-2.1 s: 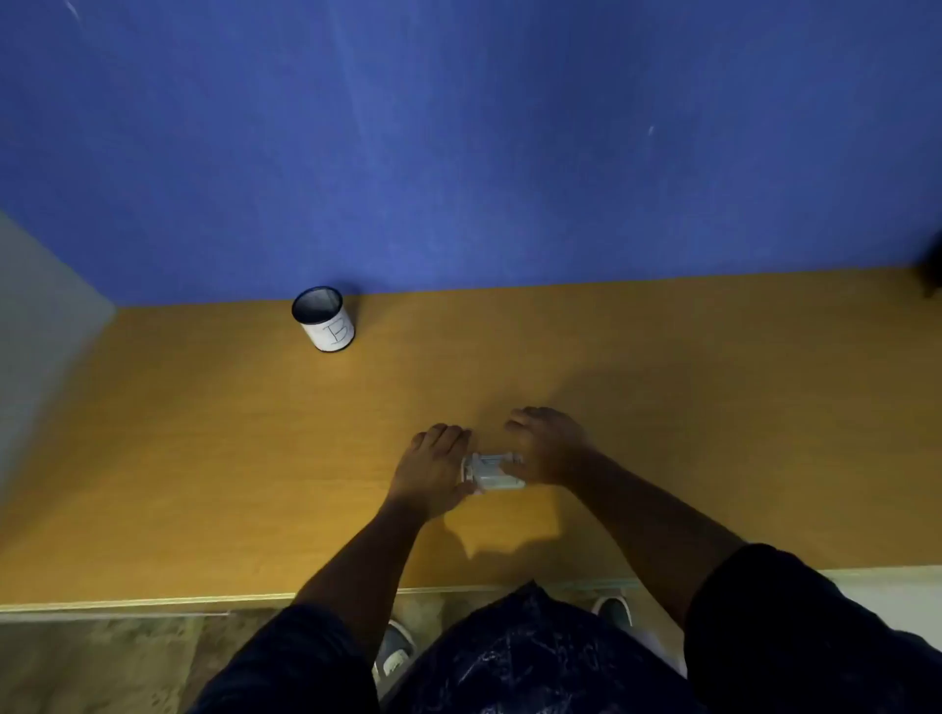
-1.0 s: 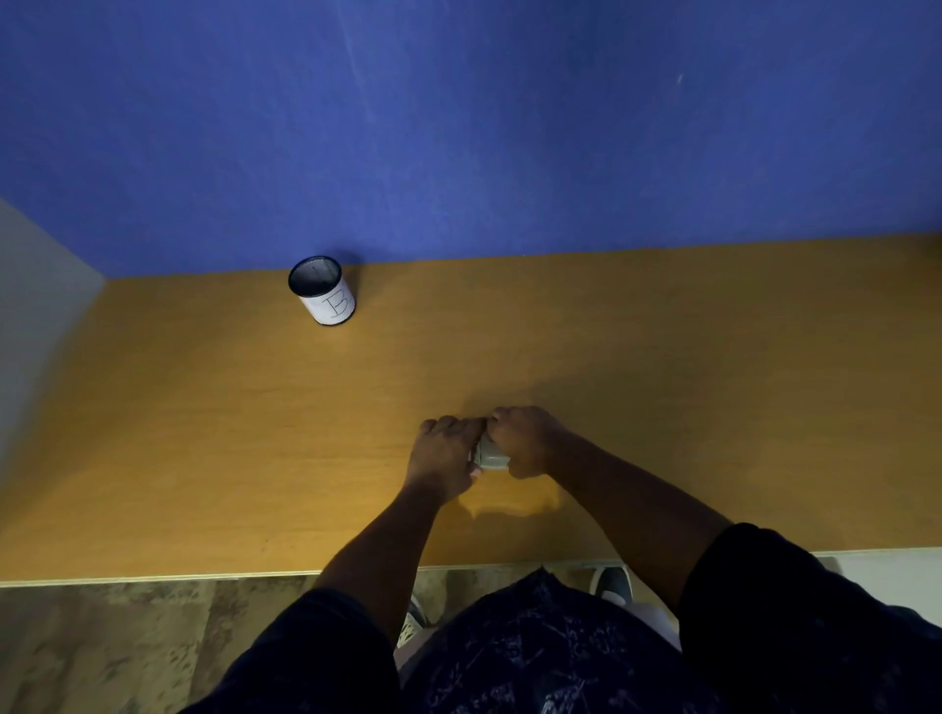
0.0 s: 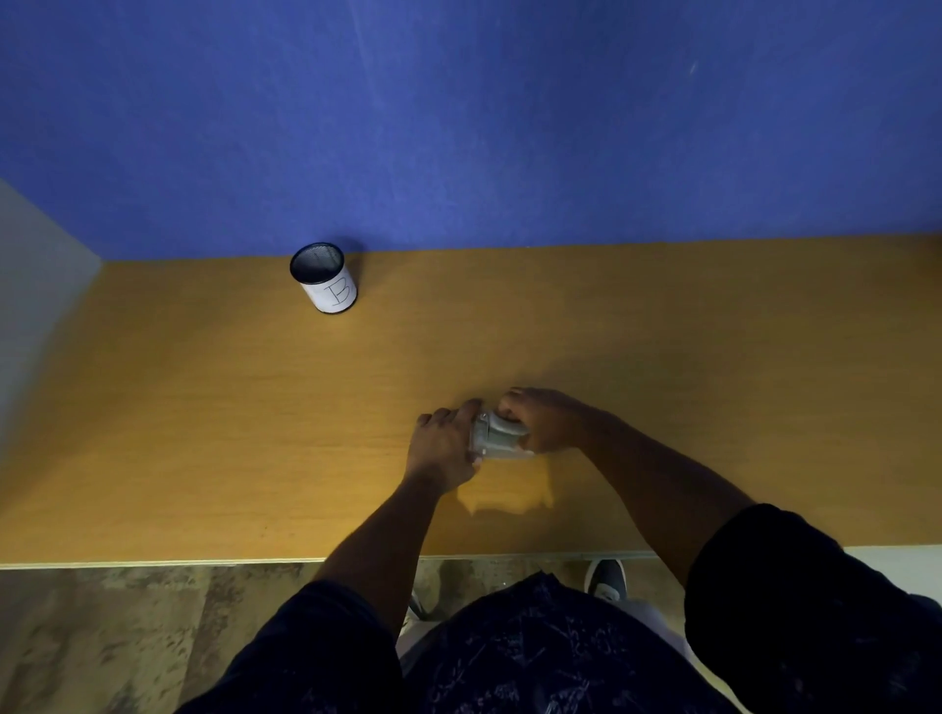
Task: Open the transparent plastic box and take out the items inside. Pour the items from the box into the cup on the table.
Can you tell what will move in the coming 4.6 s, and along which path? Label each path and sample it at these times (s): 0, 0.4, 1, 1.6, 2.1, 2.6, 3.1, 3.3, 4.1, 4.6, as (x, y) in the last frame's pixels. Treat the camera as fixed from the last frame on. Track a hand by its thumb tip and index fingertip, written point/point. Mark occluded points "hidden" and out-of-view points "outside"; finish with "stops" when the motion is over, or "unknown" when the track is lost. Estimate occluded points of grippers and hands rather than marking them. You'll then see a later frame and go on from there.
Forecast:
grey hole punch (box lid): (503, 431) (525, 409) (617, 420) (618, 439) (603, 433) stops
transparent plastic tray: (497, 449) (503, 444) (505, 443) (508, 441) (505, 410) (467, 358) (406, 276) (377, 257) (305, 253) (305, 260)
small white paper bits: hidden (505, 442) (505, 442) (510, 441) (506, 409) (470, 356) (408, 276) (377, 257) hidden hidden
left hand: (481, 460)/(476, 401) (479, 463)/(478, 406) (479, 463)/(490, 407) (484, 462)/(499, 405) (483, 438)/(488, 379) (444, 384)/(449, 325) (369, 316)/(330, 267) (351, 305)/(300, 261) (339, 310)/(301, 274) (338, 312)/(300, 274)
right hand: (518, 447)/(507, 414) (519, 426)/(538, 401) (614, 421)/(634, 410) (622, 438)/(626, 436) (573, 400)/(611, 381) (498, 365)/(494, 364) (431, 289)/(430, 287) (402, 264)/(402, 262) (313, 240)/(319, 242) (320, 246)/(323, 249)

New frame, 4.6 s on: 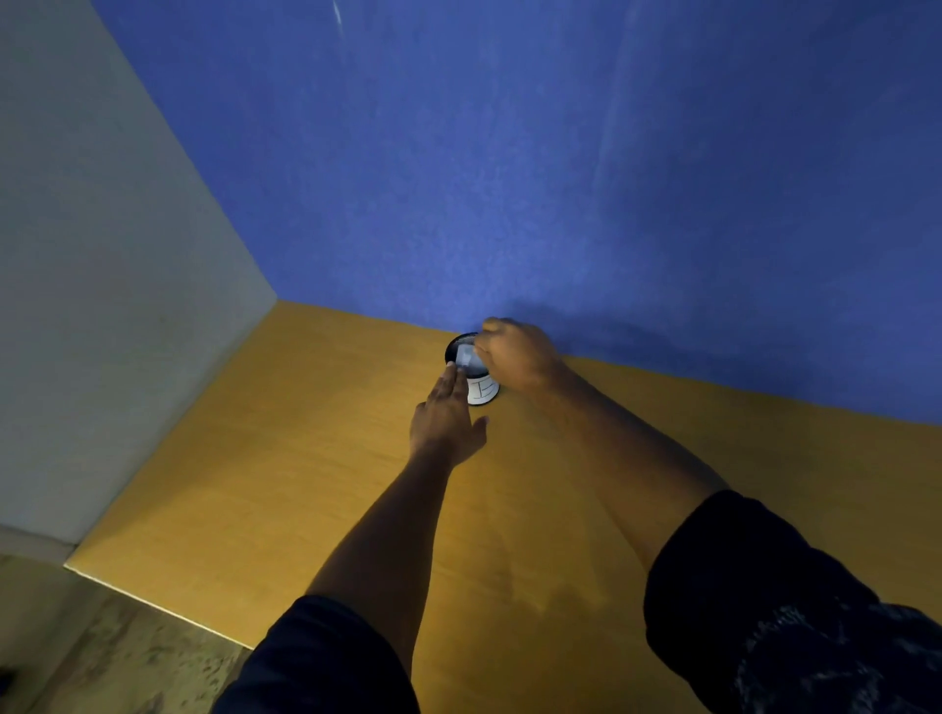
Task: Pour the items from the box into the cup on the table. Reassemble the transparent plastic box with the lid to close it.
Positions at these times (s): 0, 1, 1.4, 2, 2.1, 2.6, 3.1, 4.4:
transparent plastic tray: (469, 356) (601, 520) (641, 621) (638, 638) (638, 640) (637, 640) (611, 637) hidden
left hand: (486, 416)/(457, 366) (578, 541)/(561, 484) (616, 643)/(603, 579) (613, 665)/(604, 602) (613, 666)/(604, 603) (608, 669)/(605, 603) stops
right hand: (489, 346)/(490, 348) (644, 542)/(646, 548) (698, 673)/(703, 672) (783, 662)/(850, 664) (803, 673)/(855, 680) (785, 640)/(809, 657) (658, 672)/(654, 600) (640, 670)/(632, 624)

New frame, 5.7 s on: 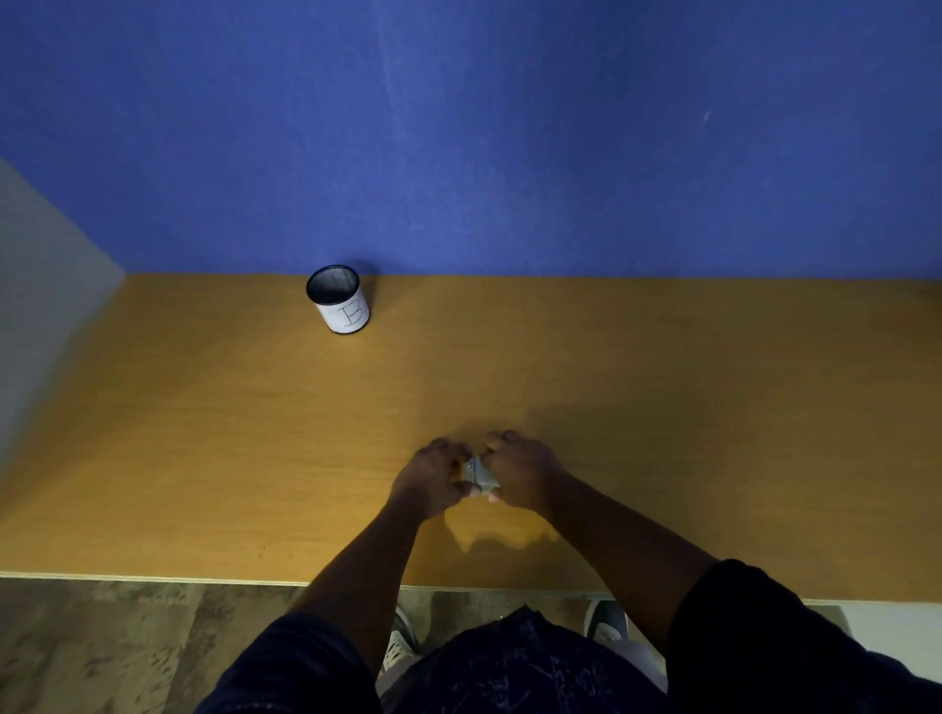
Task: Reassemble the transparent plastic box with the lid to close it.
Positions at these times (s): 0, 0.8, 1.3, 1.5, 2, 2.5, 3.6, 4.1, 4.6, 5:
grey hole punch (box lid): (480, 473) (490, 478) (496, 479) (495, 477) (492, 471) (485, 469) (504, 425) (507, 427) (506, 420) (523, 394)
left hand: (477, 495)/(471, 453) (454, 490)/(467, 471) (462, 492)/(470, 470) (463, 493)/(468, 469) (461, 491)/(464, 468) (453, 480)/(461, 465) (498, 444)/(490, 408) (502, 448)/(496, 411) (499, 443)/(491, 406) (490, 431)/(482, 397)
right hand: (492, 497)/(488, 459) (511, 506)/(502, 456) (526, 470)/(529, 467) (523, 466)/(530, 466) (521, 453)/(522, 456) (508, 471)/(504, 456) (526, 443)/(511, 415) (512, 420)/(509, 422) (516, 421)/(511, 410) (537, 395)/(528, 385)

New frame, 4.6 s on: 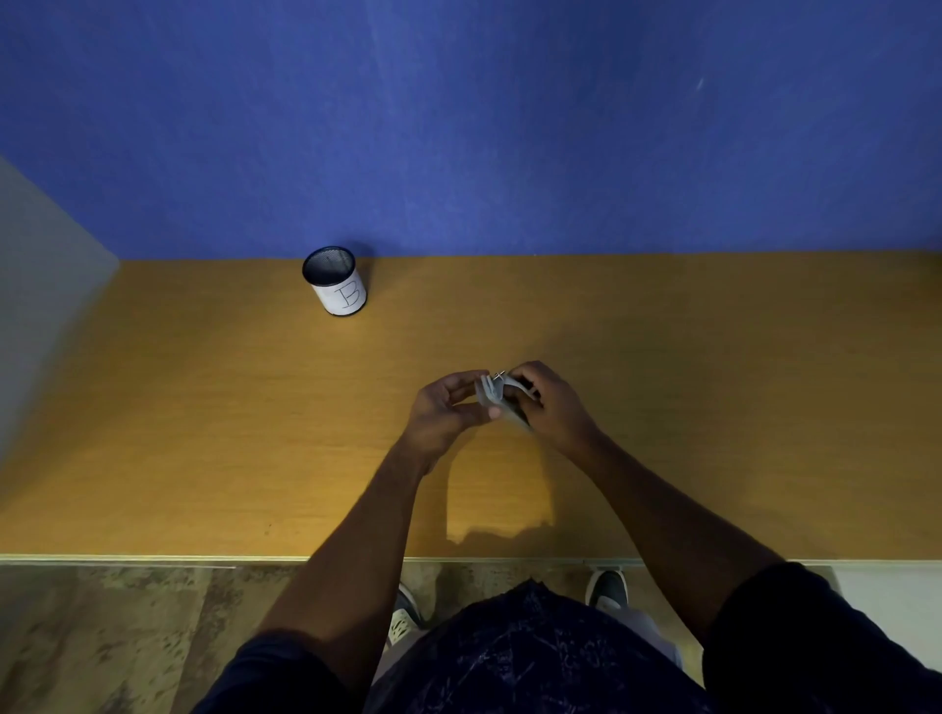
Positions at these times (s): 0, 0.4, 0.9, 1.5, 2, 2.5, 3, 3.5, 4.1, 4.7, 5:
grey hole punch (box lid): (505, 395) (521, 368) (501, 386) (500, 383) (502, 384) (499, 384) (498, 385) (504, 394) (505, 391) (501, 386) (507, 394)
left hand: (498, 417)/(490, 381) (489, 405)/(480, 372) (493, 409)/(485, 376) (491, 403)/(481, 370) (494, 404)/(486, 372) (494, 403)/(487, 375) (495, 404)/(488, 374) (489, 391)/(493, 375) (501, 400)/(505, 383) (470, 391)/(477, 377) (476, 394)/(481, 383)
right hand: (514, 395)/(509, 385) (535, 369)/(525, 360) (524, 391)/(511, 377) (518, 383)/(508, 372) (518, 385)/(512, 376) (514, 385)/(508, 378) (512, 388)/(507, 378) (527, 406)/(515, 386) (524, 402)/(515, 377) (533, 399)/(523, 383) (537, 394)/(532, 392)

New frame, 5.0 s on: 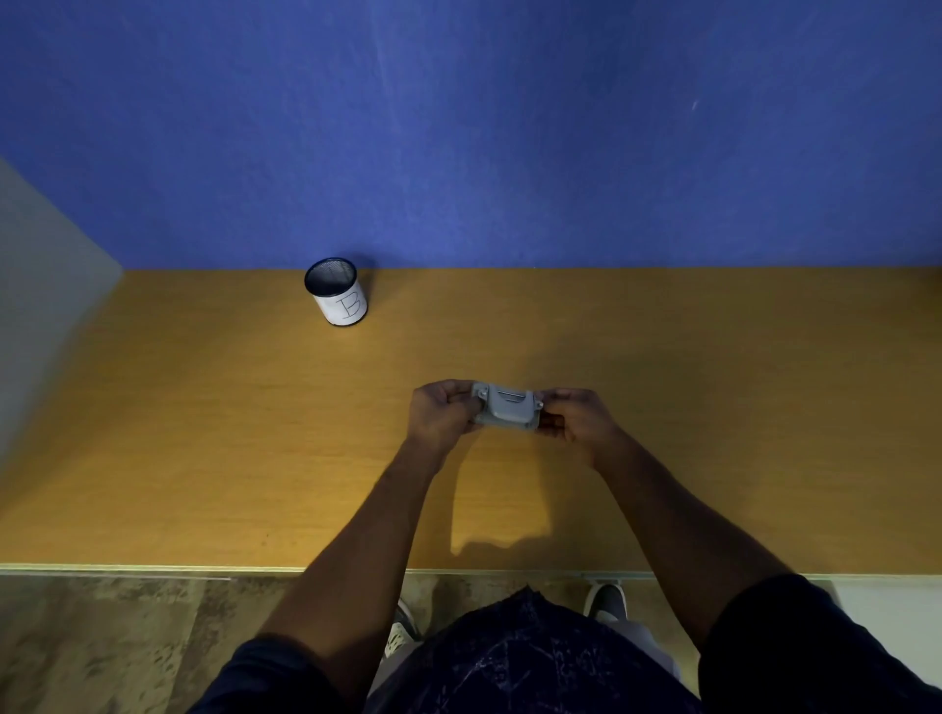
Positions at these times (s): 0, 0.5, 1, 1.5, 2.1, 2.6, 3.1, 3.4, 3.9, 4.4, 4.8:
grey hole punch (box lid): (506, 405) (497, 399) (494, 396) (501, 393) (501, 397) (507, 389) (505, 396) (504, 405) (503, 397) (508, 412) (512, 430)
transparent plastic tray: (498, 416) (497, 415) hidden hidden hidden (508, 404) (506, 402) (504, 409) (503, 400) (508, 417) (512, 444)
left hand: (476, 405)/(480, 393) (468, 403)/(471, 402) (469, 411)/(471, 397) (459, 406)/(471, 381) (471, 405)/(474, 383) (478, 399)/(479, 401) (489, 392)/(487, 402) (492, 396)/(487, 406) (491, 397)/(487, 395) (491, 400)/(491, 408) (504, 456)/(497, 443)
right hand: (536, 406)/(531, 403) (530, 399)/(525, 395) (527, 407)/(524, 397) (539, 399)/(531, 383) (533, 405)/(526, 379) (530, 408)/(533, 419) (523, 386)/(538, 377) (520, 396)/(522, 398) (524, 390)/(529, 391) (530, 397)/(534, 411) (529, 453)/(546, 440)

